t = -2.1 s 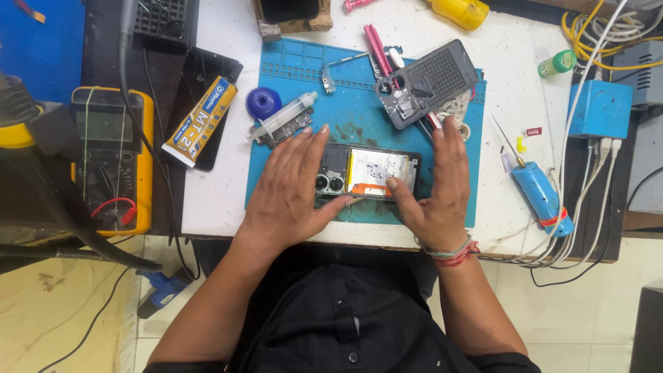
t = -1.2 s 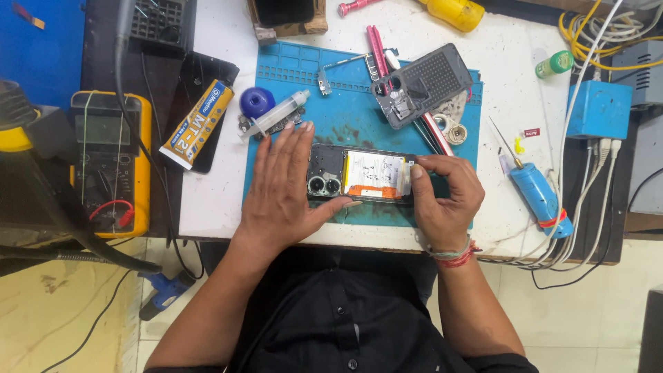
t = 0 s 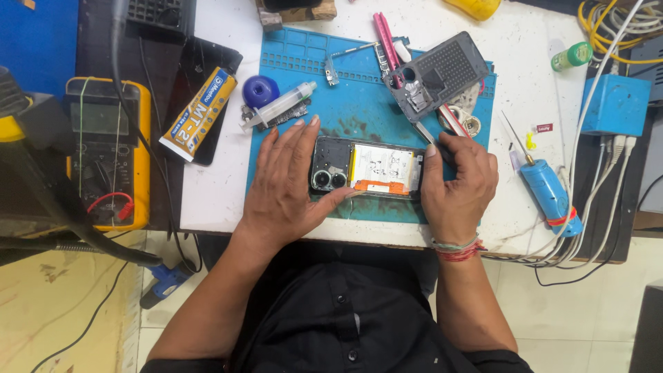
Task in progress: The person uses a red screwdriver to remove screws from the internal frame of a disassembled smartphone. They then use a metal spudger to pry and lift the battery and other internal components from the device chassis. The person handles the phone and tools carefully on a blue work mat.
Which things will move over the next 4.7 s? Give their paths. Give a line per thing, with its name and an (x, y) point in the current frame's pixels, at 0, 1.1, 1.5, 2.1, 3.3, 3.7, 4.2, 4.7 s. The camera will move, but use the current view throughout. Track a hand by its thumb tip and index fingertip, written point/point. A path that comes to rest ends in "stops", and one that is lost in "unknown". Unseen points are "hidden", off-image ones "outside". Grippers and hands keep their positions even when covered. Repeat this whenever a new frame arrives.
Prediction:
metal tweezers: (432, 141) (427, 139) (425, 141) (469, 171) (463, 170) (442, 176) (362, 175) (352, 209)
left hand: (353, 195)/(313, 122) (352, 194)/(316, 122) (352, 194)/(315, 121) (355, 197)/(317, 121) (356, 202)/(312, 120) (356, 204)/(310, 120) (351, 207)/(300, 116) (340, 192)/(304, 116)
right hand: (434, 150)/(440, 141) (436, 147)/(441, 148) (432, 150)/(436, 149) (447, 164)/(476, 144) (450, 163)/(464, 151) (426, 166)/(433, 153) (345, 166)/(347, 152) (335, 206)/(333, 195)

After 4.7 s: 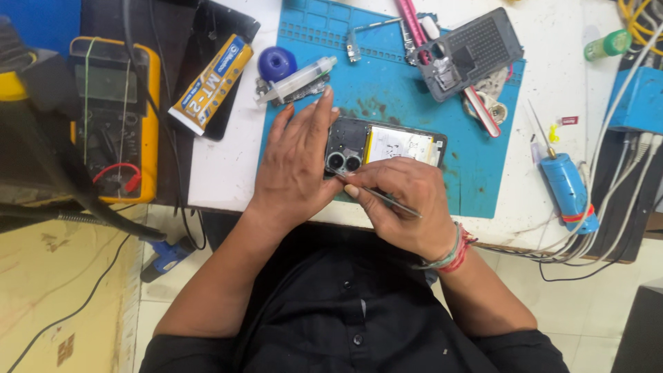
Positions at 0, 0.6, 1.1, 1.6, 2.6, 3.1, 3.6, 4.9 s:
metal tweezers: (379, 196) (377, 193) (383, 211) (384, 184) (515, 148) (504, 182) (445, 201) (476, 154)
left hand: (353, 174)/(323, 90) (353, 177)/(342, 107) (348, 174)/(344, 116) (359, 178)/(345, 110) (370, 184)/(348, 114) (372, 183)/(347, 112) (375, 202)/(383, 185) (318, 137)/(309, 93)
right hand: (351, 189)/(350, 177) (360, 196)/(356, 182) (358, 200)/(353, 190) (360, 177)/(358, 166) (477, 138)/(480, 132) (462, 183)/(460, 178) (414, 205)/(408, 201) outside

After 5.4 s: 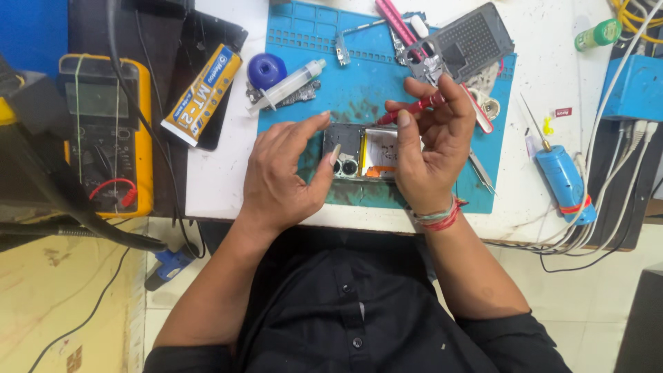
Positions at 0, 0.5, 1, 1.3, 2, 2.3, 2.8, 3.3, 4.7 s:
red screwdriver: (412, 109) (389, 124) (373, 113) (370, 117) (369, 116) (373, 112) (368, 120) (399, 125) (361, 141)
left hand: (328, 156)/(326, 117) (314, 153)/(322, 113) (315, 153)/(320, 113) (315, 154)/(320, 112) (318, 156)/(322, 115) (321, 155)/(323, 117) (323, 155)/(325, 118) (329, 151)/(328, 144) (343, 120)/(356, 102)
right hand: (401, 118)/(439, 85) (377, 128)/(399, 110) (386, 109)/(380, 88) (375, 110)/(376, 85) (387, 113)/(382, 87) (363, 115)/(374, 84) (384, 113)/(376, 87) (404, 131)/(430, 102) (359, 151)/(365, 135)

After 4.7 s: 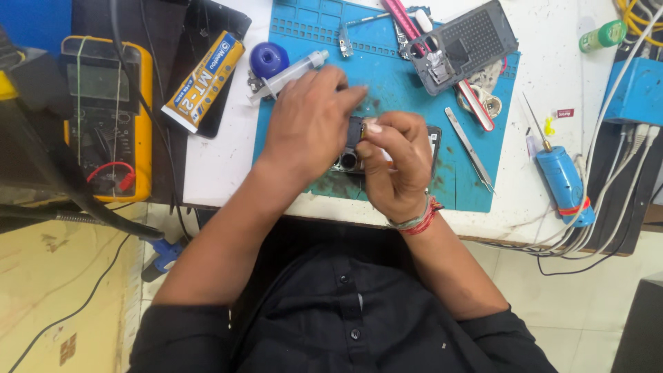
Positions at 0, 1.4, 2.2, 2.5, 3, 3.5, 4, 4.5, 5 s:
red screwdriver: (366, 130) (394, 125) (348, 136) hidden hidden hidden hidden (333, 115) (380, 111)
clear plastic syringe: (292, 74) (292, 74) (292, 74) (292, 74) (292, 74) (308, 24) (285, 43) stops
left hand: (348, 109)/(361, 92) (355, 181)/(336, 110) (309, 125)/(310, 115) (309, 127)/(311, 113) (312, 114)/(315, 101) (345, 79)/(377, 35) (302, 159)/(305, 98) (333, 180)/(316, 103) (315, 148)/(315, 139)
right hand: (363, 139)/(370, 123) (401, 128)/(421, 101) (360, 140)/(364, 122) (334, 158)/(332, 146) (322, 147)/(311, 140) (328, 152)/(316, 145) (332, 143)/(327, 124) (337, 130)/(337, 108) (382, 119)/(409, 92)

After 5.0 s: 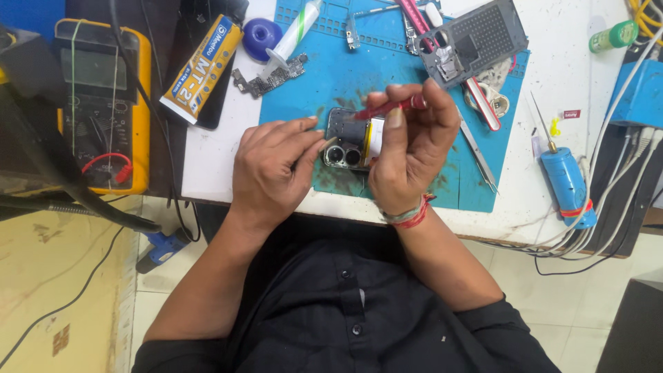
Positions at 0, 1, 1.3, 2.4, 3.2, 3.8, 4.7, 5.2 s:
red screwdriver: (390, 108) (340, 105) (340, 104) (345, 95) (423, 92) (379, 132) hidden hidden
left hand: (321, 144)/(320, 134) (329, 149)/(328, 138) (330, 148)/(327, 138) (328, 149)/(325, 139) (348, 126)/(349, 109) (319, 148)/(322, 84) (325, 166)/(322, 104) (328, 166)/(320, 104)
right hand: (392, 116)/(421, 89) (340, 103)/(336, 80) (348, 100)/(338, 77) (345, 101)/(344, 69) (437, 93)/(472, 65) (384, 141)/(412, 112) (317, 164)/(313, 149) (319, 164)/(309, 150)

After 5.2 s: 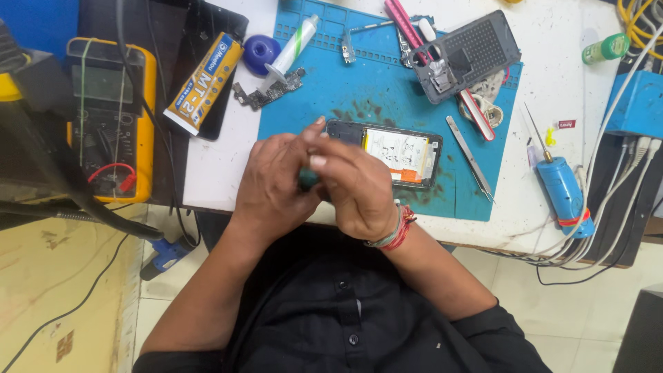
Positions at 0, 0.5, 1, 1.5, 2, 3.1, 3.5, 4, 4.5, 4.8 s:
red screwdriver: hidden hidden hidden (363, 150) (389, 163) (370, 171) (374, 170) (373, 167) (374, 165) (400, 166)
left hand: (329, 177)/(321, 119) (328, 174)/(322, 116) (329, 178)/(321, 117) (336, 180)/(334, 148) (327, 168)/(329, 151) (326, 155)/(332, 134) (343, 109)/(380, 62) (336, 183)/(327, 122) (352, 186)/(337, 121) (354, 188)/(355, 173)
right hand: (320, 176)/(309, 163) (321, 171)/(315, 163) (337, 166)/(322, 157) (371, 155)/(391, 128) (398, 168)/(420, 146) (381, 178)/(382, 168) (388, 174)/(384, 163) (391, 172)/(390, 157) (379, 168)/(395, 148) (417, 173)/(446, 149)

